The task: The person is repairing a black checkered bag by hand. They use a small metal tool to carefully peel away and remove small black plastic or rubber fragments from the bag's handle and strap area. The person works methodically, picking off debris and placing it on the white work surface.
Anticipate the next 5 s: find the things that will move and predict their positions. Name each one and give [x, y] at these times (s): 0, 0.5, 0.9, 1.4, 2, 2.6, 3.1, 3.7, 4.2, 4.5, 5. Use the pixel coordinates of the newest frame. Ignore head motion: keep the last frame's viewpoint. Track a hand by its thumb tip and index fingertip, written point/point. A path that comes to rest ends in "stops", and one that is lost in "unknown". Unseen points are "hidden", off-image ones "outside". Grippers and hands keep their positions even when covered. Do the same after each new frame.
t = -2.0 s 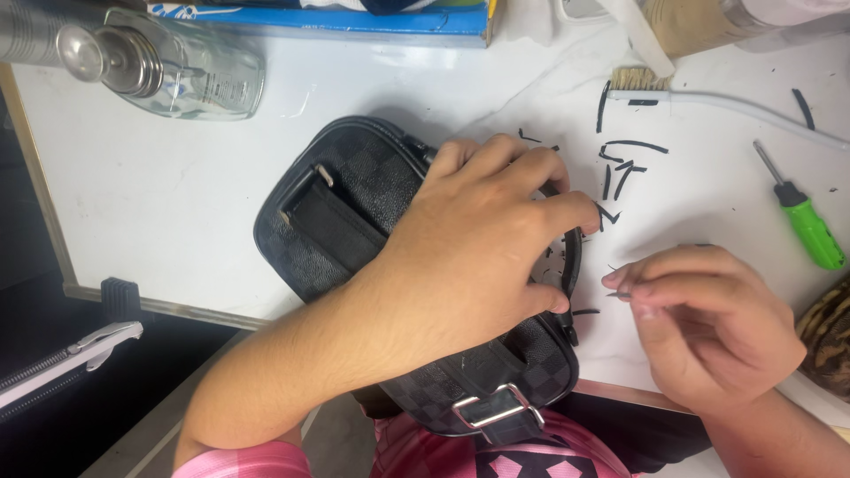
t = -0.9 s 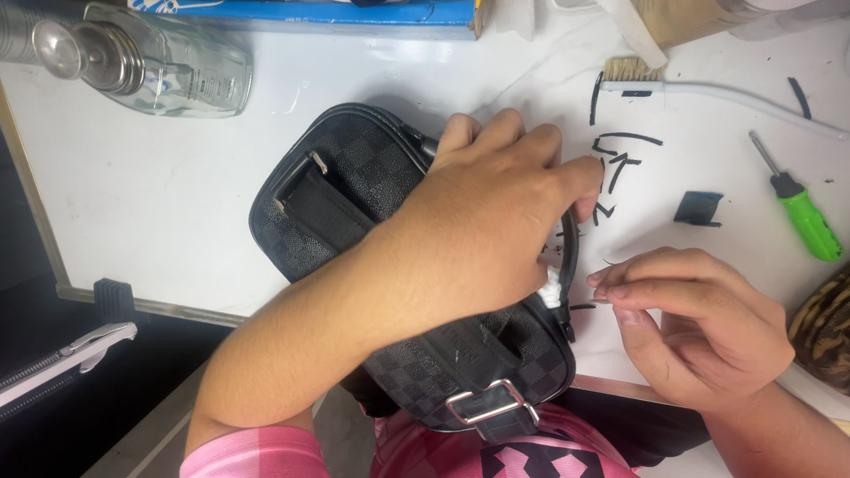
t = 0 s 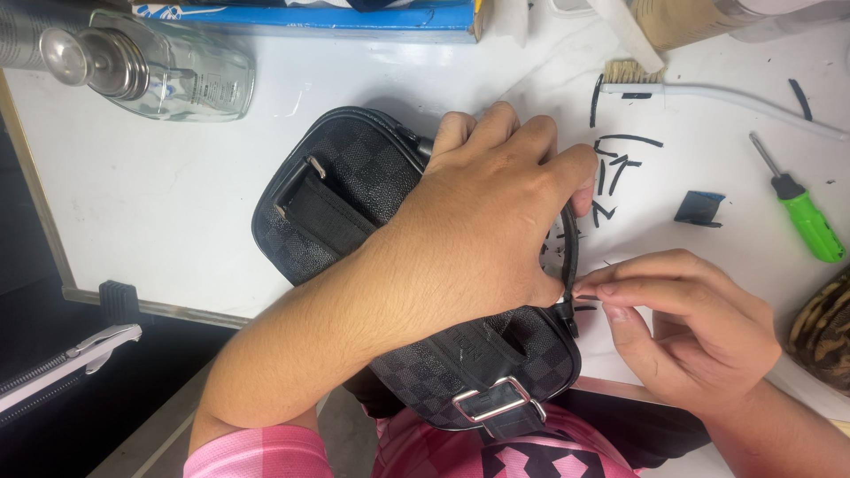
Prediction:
black checkered bag: [416, 268] [414, 269] [416, 270] [417, 270] [416, 273] [414, 272] [409, 297] [389, 264] [388, 260] [390, 265] [401, 235]
small metal blade: [586, 297] [578, 295] [581, 290] [585, 286] [598, 276] [613, 273] [646, 206] [647, 187] stops
small dark sandpaper square: [699, 207] [699, 207] [699, 207] [699, 207] [699, 207] [699, 207] [699, 207] [699, 207] [667, 238] [613, 285] [562, 292]
left hand: [544, 297]/[569, 211] [548, 295]/[569, 208] [550, 294]/[572, 207] [548, 292]/[573, 208] [545, 295]/[572, 209] [534, 248]/[593, 206] [484, 268]/[483, 214] [423, 413]/[460, 389] [451, 349]/[441, 267] [455, 344]/[439, 242] [431, 335]/[462, 244]
right hand: [607, 293]/[610, 279] [594, 296]/[594, 284] [594, 285]/[602, 275] [597, 282]/[604, 278] [606, 268]/[617, 268] [632, 258]/[645, 256] [670, 202]/[675, 209] [728, 206]/[739, 186] [679, 252]/[688, 252] [615, 288]/[635, 280] [577, 274]/[575, 280]

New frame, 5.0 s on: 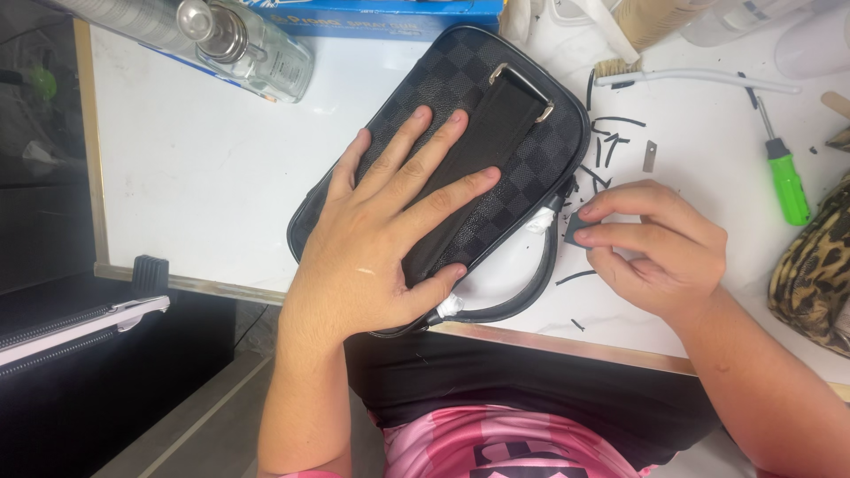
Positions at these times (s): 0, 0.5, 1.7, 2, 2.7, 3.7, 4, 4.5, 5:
black checkered bag: [440, 179] [439, 175] [436, 173] [436, 174] [430, 179] [425, 174] stops
small dark sandpaper square: [578, 230] [561, 228] [555, 221] [554, 219] [553, 217] [564, 250] [574, 238] [572, 237] [559, 247]
left hand: [459, 279]/[495, 181] [460, 280]/[493, 180] [461, 272]/[493, 174] [460, 272]/[491, 174] [464, 267]/[488, 167] [493, 231]/[458, 128] [494, 233]/[459, 132] [498, 233]/[461, 130] [499, 228]/[461, 127]
right hand: [586, 232]/[586, 229] [567, 242]/[565, 237] [565, 244]/[560, 240] [574, 222]/[570, 224] [570, 218]/[567, 219] [561, 263]/[560, 258] [578, 255]/[572, 246] [578, 255]/[571, 241] [565, 253]/[564, 249]

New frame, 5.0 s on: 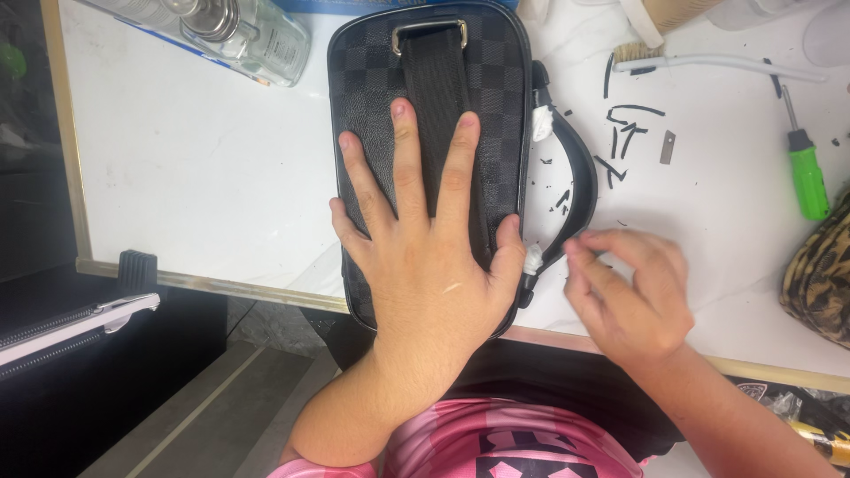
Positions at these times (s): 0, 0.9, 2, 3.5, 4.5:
black checkered bag: [429, 170] [429, 172] [437, 171] [448, 175] [444, 171]
small dark sandpaper square: [572, 246] [548, 266] [576, 242] hidden [590, 261]
left hand: [509, 228]/[470, 122] [507, 229]/[465, 123] [506, 232]/[475, 126] [503, 251]/[498, 142] [506, 242]/[484, 136]
right hand: [575, 250]/[575, 247] [551, 270]/[546, 268] [566, 257]/[572, 251] [552, 299]/[550, 295] [598, 266]/[606, 258]

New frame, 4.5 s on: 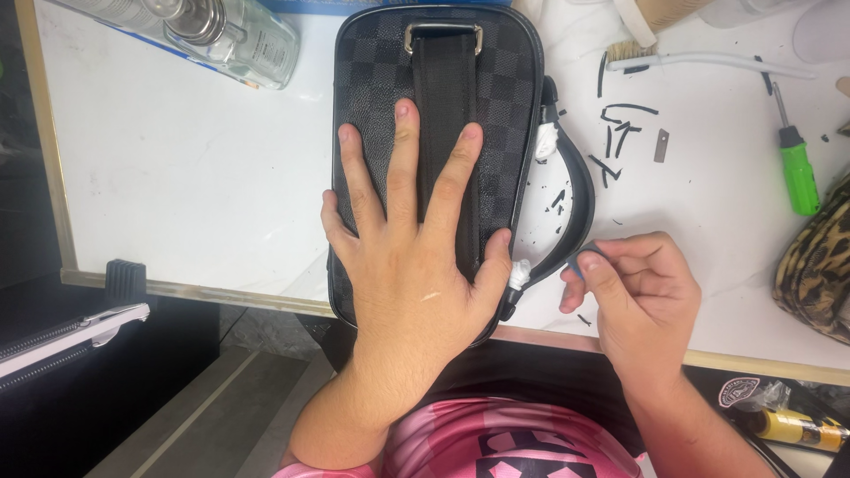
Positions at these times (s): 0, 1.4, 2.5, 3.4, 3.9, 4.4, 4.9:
small dark sandpaper square: [583, 258] [567, 264] [545, 282] [573, 262] [559, 293] [542, 299] [536, 296]
left hand: [498, 243]/[473, 137] [500, 245]/[476, 137] [501, 243]/[476, 137] [497, 253]/[488, 148] [492, 263]/[495, 159] [490, 260]/[489, 156] [487, 259]/[486, 156]
right hand: [591, 263]/[599, 254] [576, 269]/[600, 272] [544, 291]/[573, 290] [582, 271]/[601, 275] [571, 292]/[585, 294] [559, 292]/[573, 297] [556, 288]/[568, 293]

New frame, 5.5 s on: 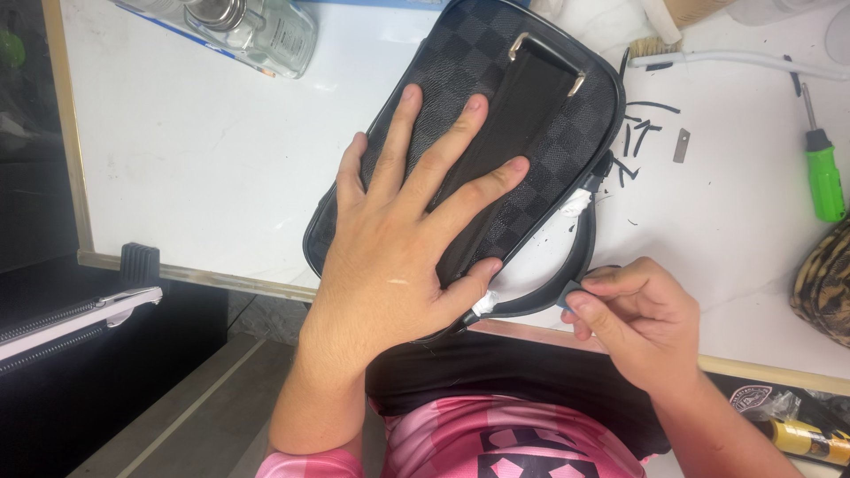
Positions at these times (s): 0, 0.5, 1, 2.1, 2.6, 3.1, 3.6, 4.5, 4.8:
small dark sandpaper square: [568, 295] [564, 284] [533, 305] [543, 302] [561, 288] [590, 261] [586, 243] [584, 231] [584, 233]
left hand: [494, 266]/[519, 170] [536, 236]/[519, 145] [535, 236]/[516, 148] [535, 232]/[507, 144] [541, 242]/[521, 152] stops
right hand: [586, 304]/[596, 292] [579, 291]/[592, 286] [553, 305]/[568, 308] [556, 299]/[572, 299] [576, 294]/[587, 291] [610, 273]/[619, 257] [602, 247]/[611, 241] [598, 233]/[613, 228] [600, 233]/[614, 228]

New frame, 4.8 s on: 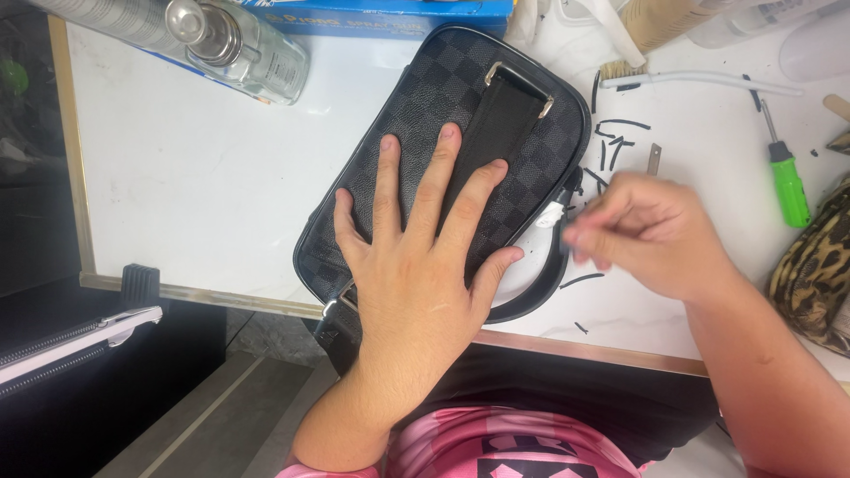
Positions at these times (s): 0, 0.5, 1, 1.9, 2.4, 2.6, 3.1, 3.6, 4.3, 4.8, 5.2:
black checkered bag: [444, 183] [441, 184] [437, 182] [440, 187] [440, 182] [438, 185] [433, 183] [432, 188] [416, 187] stops
small dark sandpaper square: [567, 239] [565, 246] [569, 226] [569, 225] [562, 265] [569, 237] [550, 273] [552, 275] [537, 269] [540, 261] [557, 254]
left hand: [519, 253]/[498, 170] [518, 252]/[497, 169] [515, 250]/[494, 165] [516, 252]/[496, 166] [518, 250]/[494, 165] [517, 251]/[493, 164] [514, 236]/[481, 152] [504, 223]/[455, 129] [470, 234]/[443, 146] stops
right hand: [583, 239]/[596, 234] [580, 243]/[596, 242] [589, 230]/[605, 224] [584, 216]/[600, 212] [573, 267]/[589, 257] [583, 235]/[604, 231] [561, 272]/[579, 272] [565, 271]/[585, 272] [550, 266]/[573, 271] [550, 264]/[552, 247] [553, 266]/[564, 241]

